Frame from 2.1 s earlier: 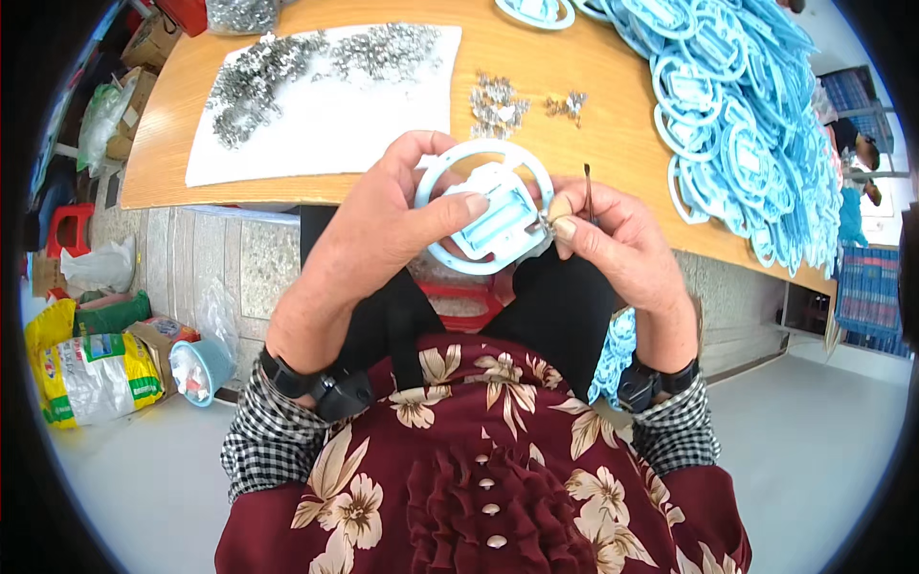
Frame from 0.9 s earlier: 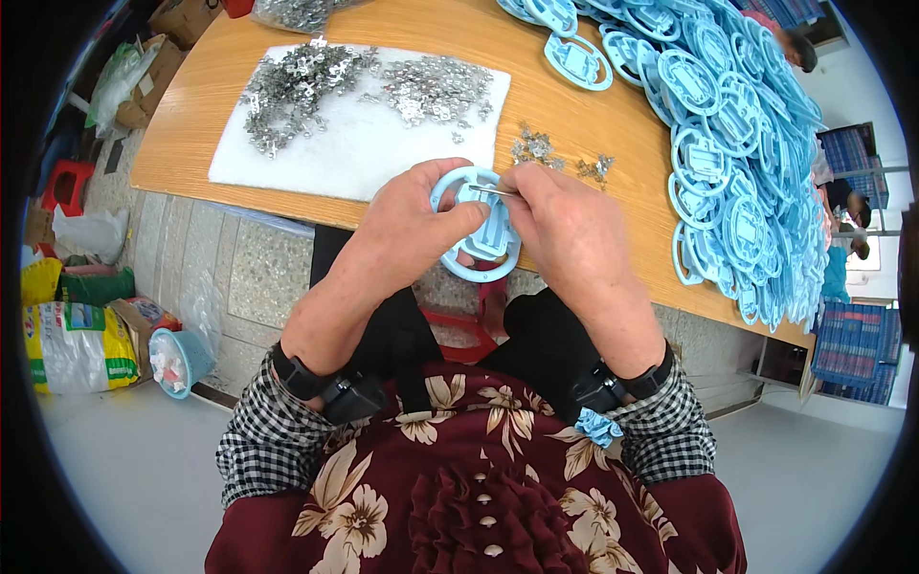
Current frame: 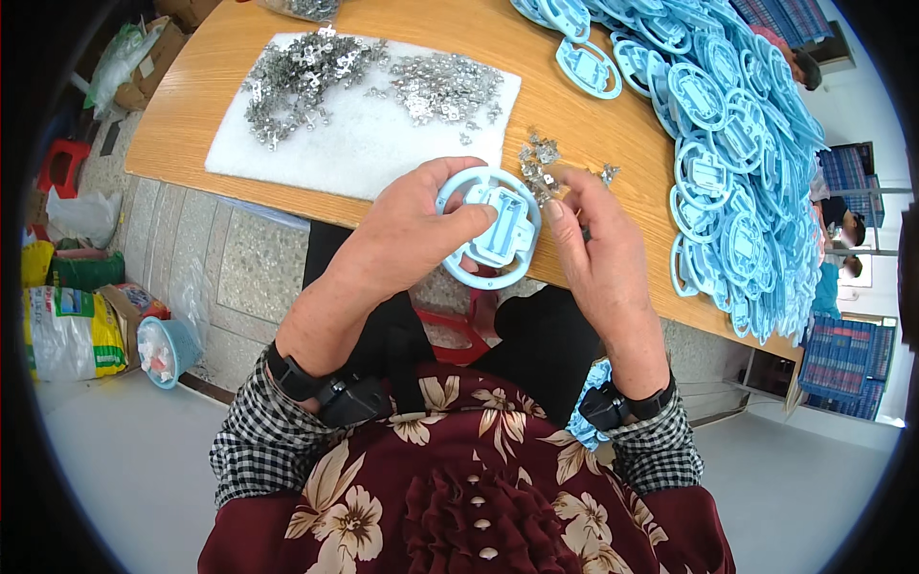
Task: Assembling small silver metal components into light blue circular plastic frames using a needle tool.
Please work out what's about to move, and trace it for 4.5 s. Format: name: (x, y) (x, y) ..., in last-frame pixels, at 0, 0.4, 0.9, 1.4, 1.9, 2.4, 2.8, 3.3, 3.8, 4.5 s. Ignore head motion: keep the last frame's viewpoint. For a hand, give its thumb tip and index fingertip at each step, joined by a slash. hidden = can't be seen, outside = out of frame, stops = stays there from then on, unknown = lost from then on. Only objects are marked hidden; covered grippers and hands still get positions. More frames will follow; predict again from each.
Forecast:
light blue circular plastic frame: (488, 227) (502, 264) (460, 246) (458, 245) (466, 243) (501, 265) (439, 244) (431, 237) (459, 239) (463, 232)
thin metal needle tool: (547, 210) (567, 218) (533, 218) (496, 219) (487, 252) (568, 233) (486, 125) (504, 135) (494, 196) (470, 180)
left hand: (492, 213)/(485, 177) (490, 248)/(494, 194) (468, 211)/(500, 213) (473, 225)/(493, 193) (489, 230)/(520, 202) (488, 243)/(485, 175) (426, 208)/(429, 186) (403, 191)/(423, 172) (450, 214)/(450, 173) (456, 203)/(452, 180)
right hand: (552, 205)/(555, 176) (547, 234)/(528, 214) (542, 249)/(545, 219) (516, 255)/(511, 226) (488, 287)/(500, 241) (563, 268)/(552, 260) (488, 149)/(499, 141) (493, 162)/(495, 164) (503, 216)/(516, 212) (488, 195)/(508, 191)

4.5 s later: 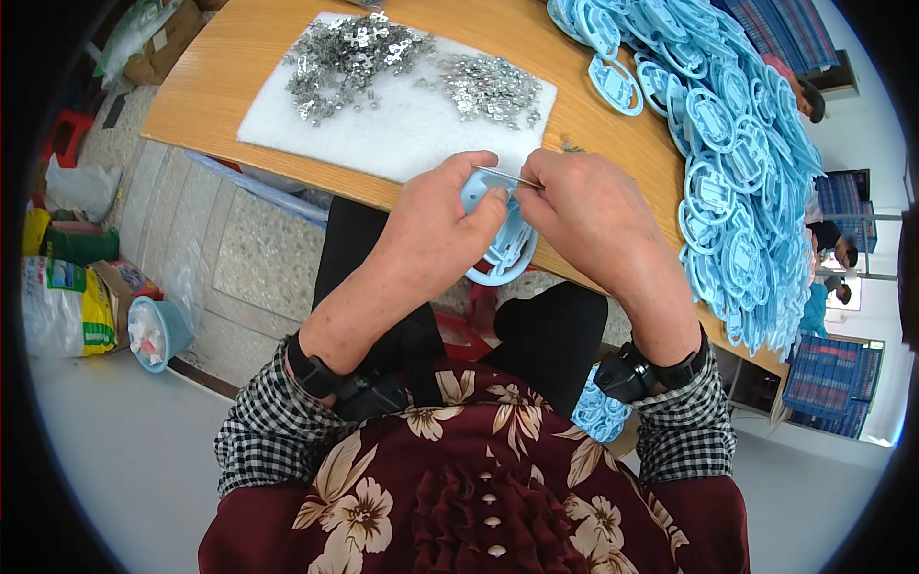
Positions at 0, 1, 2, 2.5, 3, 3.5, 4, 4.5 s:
light blue circular plastic frame: (497, 227) (494, 224) (497, 222) (520, 246) (490, 242) (489, 235) (488, 263) (496, 241)
thin metal needle tool: (510, 178) (539, 203) (567, 205) (582, 206) (551, 232) (540, 233) (528, 257) (613, 240)
left hand: (495, 198)/(488, 177) (491, 189)/(482, 168) (495, 188)/(484, 163) (509, 210)/(521, 181) (507, 212)/(534, 199) (504, 213)/(530, 202) (497, 245)/(529, 233) (519, 218)/(545, 220)
right hand: (527, 194)/(544, 191) (549, 220)/(538, 195) (561, 225)/(526, 189) (584, 225)/(553, 236) (564, 253)/(560, 228) (545, 258)/(548, 227) (545, 269)/(535, 211) (611, 256)/(600, 248)

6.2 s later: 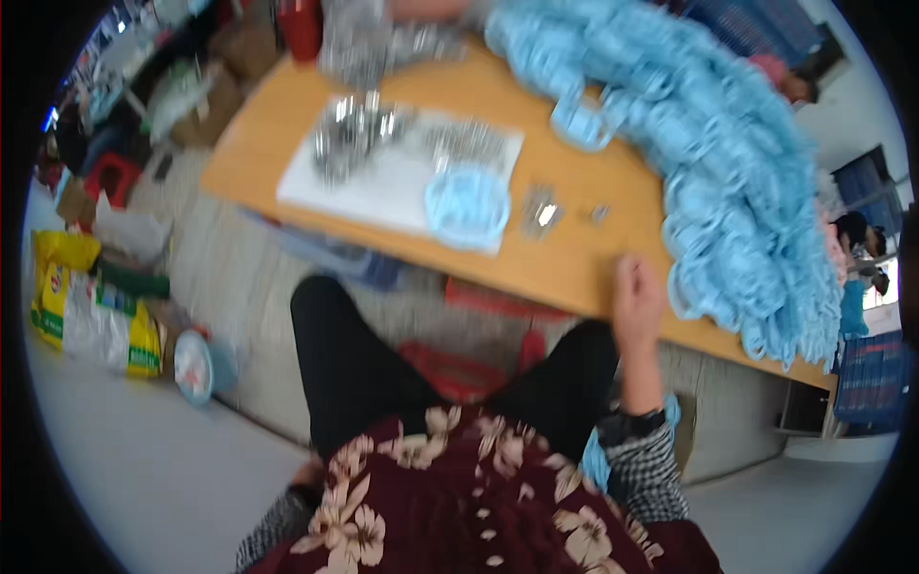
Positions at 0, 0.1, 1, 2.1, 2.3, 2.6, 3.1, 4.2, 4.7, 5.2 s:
thin metal needle tool: hidden hidden (649, 270) (637, 267) (637, 268) (638, 267) hidden (627, 244) (613, 249) (611, 257)
left hand: (329, 469)/(325, 465) (327, 473)/(324, 468) (332, 516)/(331, 510) (372, 556)/(368, 550) (374, 559)/(371, 553) (377, 559)/(374, 554) (372, 548)/(368, 540) (342, 185)/(351, 181) (403, 155)/(402, 161) (416, 167)/(413, 166)
right hand: (626, 262)/(624, 270) (637, 262)/(633, 268) (636, 283)/(633, 289) (623, 282)/(631, 292) (622, 282)/(630, 292) (622, 283)/(630, 291) (626, 280)/(638, 296) (616, 250)/(622, 263) (606, 252)/(611, 263) (607, 261)/(613, 272)

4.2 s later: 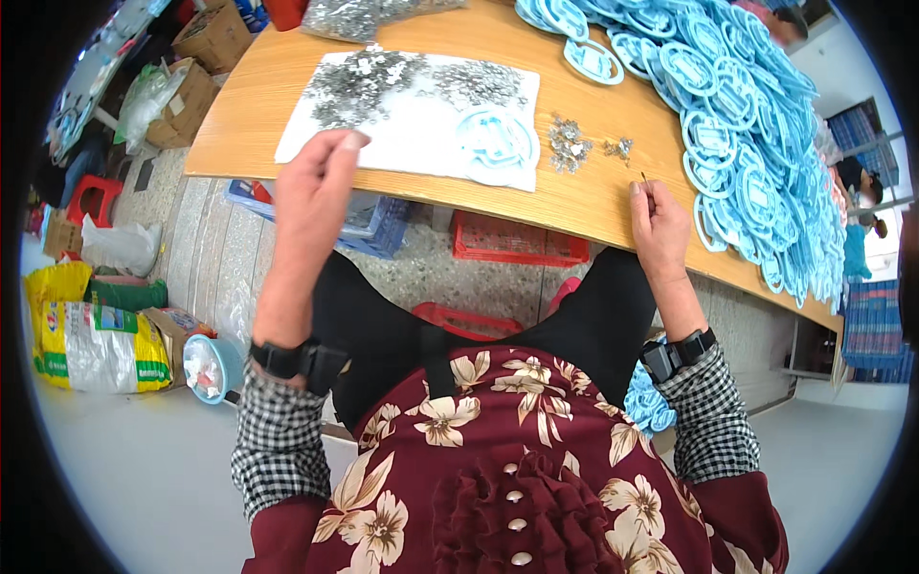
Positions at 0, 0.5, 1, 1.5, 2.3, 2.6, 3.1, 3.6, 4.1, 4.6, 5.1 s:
light blue circular plastic frame: (498, 141) (498, 141) (498, 141) (498, 141) (488, 144) (491, 151) (542, 161) (541, 180) (501, 164) (506, 169) (507, 161)
thin metal needle tool: (645, 181) (633, 187) (632, 195) (640, 192) (643, 211) (645, 205) (605, 148) (606, 182) (636, 171) (564, 142) (632, 154)
left hand: (351, 144)/(359, 141) (412, 108)/(409, 116) (427, 119)/(422, 119) (446, 130)/(432, 115) (477, 181)/(470, 151) (484, 183)/(477, 157) (527, 205)/(534, 142) (496, 143)/(515, 150) (470, 118)/(491, 133) (481, 122)/(502, 141) (478, 124)/(492, 120)
right hand: (635, 187)/(642, 200) (627, 190)/(632, 200) (629, 198)/(635, 209) (628, 197)/(630, 201) (631, 206)/(636, 205) (634, 202)/(639, 198) (589, 157)/(570, 160) (595, 190)/(581, 198) (629, 174)/(631, 171) (557, 160)/(551, 159) (609, 162)/(602, 159)

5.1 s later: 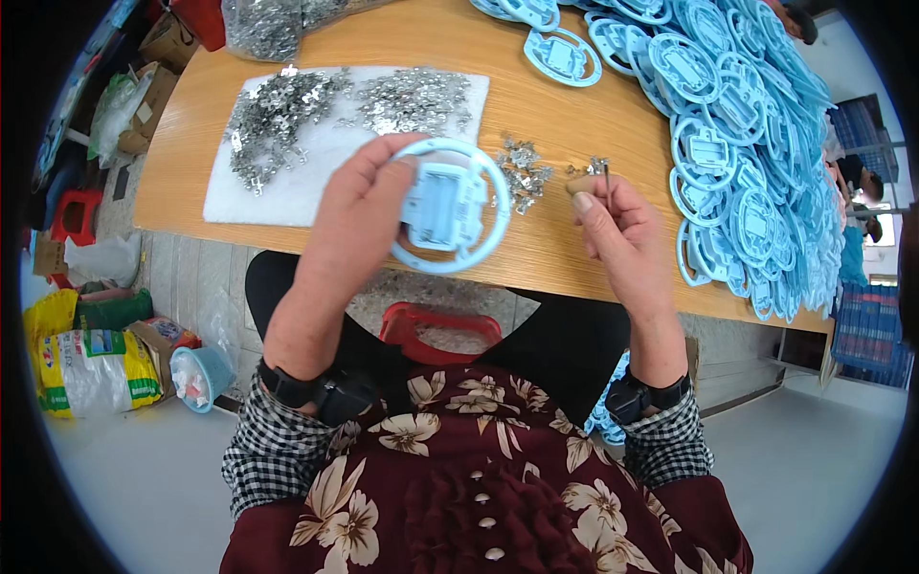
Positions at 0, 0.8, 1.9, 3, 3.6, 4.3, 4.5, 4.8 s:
light blue circular plastic frame: (444, 205) (409, 204) (404, 206) (512, 273) (500, 267) (498, 272) (497, 266) (509, 272)
thin metal needle tool: (607, 187) (559, 201) (557, 194) (598, 216) (583, 231) (545, 256) (536, 277) (600, 223)
small silver metal component: hidden hidden (537, 197) (553, 216) (545, 239) hidden hidden hidden
left hand: (407, 160)/(429, 148) (377, 159)/(402, 136) (375, 161)/(400, 140) (539, 224)/(531, 228) (493, 210)/(516, 209) (481, 214)/(508, 210) (478, 210)/(505, 204) (487, 214)/(519, 196)
right hand: (576, 200)/(569, 190) (550, 216)/(560, 203) (548, 212)/(562, 205) (565, 234)/(580, 226) (559, 248)/(565, 243) (545, 267)/(546, 247) (542, 278)/(535, 252) (563, 237)/(536, 244)

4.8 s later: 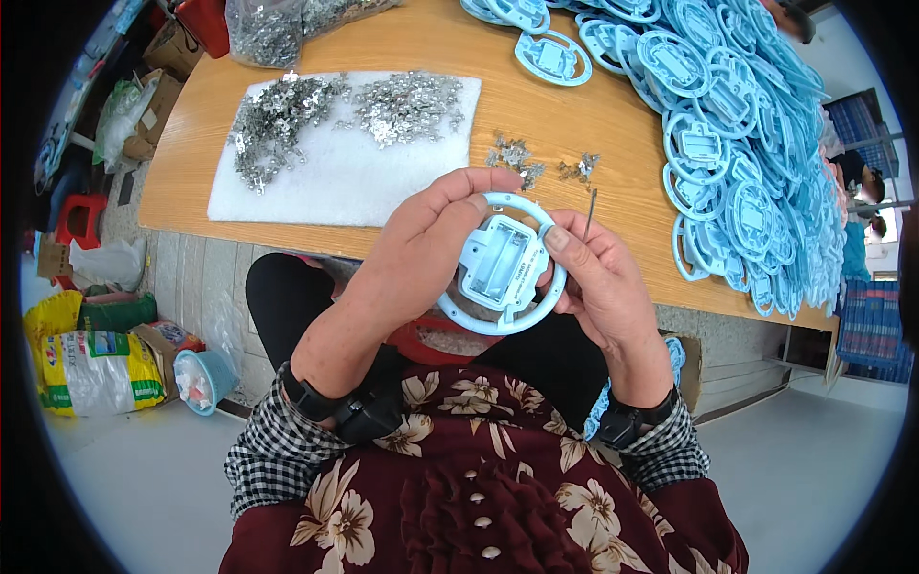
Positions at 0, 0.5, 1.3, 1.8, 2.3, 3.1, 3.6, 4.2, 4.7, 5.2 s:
light blue circular plastic frame: (501, 264) (508, 281) (462, 256) (452, 245) (454, 240) (479, 201) (506, 207) (666, 379) hidden hidden
thin metal needle tool: (590, 214) (587, 217) (559, 209) (548, 224) (557, 225) (579, 222) (599, 235) (713, 389) (661, 356) (667, 298)
light blue circular plastic frame: (553, 57) (553, 57) (553, 57) (553, 57) (553, 57) (553, 57) (553, 57) (553, 57) (580, 55) hidden
left hand: (478, 206)/(509, 189) (495, 255)/(524, 211) (480, 220)/(517, 229) (462, 225)/(515, 238) (459, 223)/(516, 247) (503, 252)/(461, 179) (537, 257)/(479, 157) (571, 128)/(559, 85) (550, 58)/(545, 50) (587, 42)/(568, 36)
right hand: (553, 228)/(528, 236) (550, 232)/(527, 244) (505, 229)/(510, 214) (509, 259)/(492, 245) (517, 247)/(504, 252) (541, 232)/(541, 258) (560, 244)/(556, 261) (704, 385)/(697, 392) (654, 362)/(646, 354) (633, 300)/(621, 283)

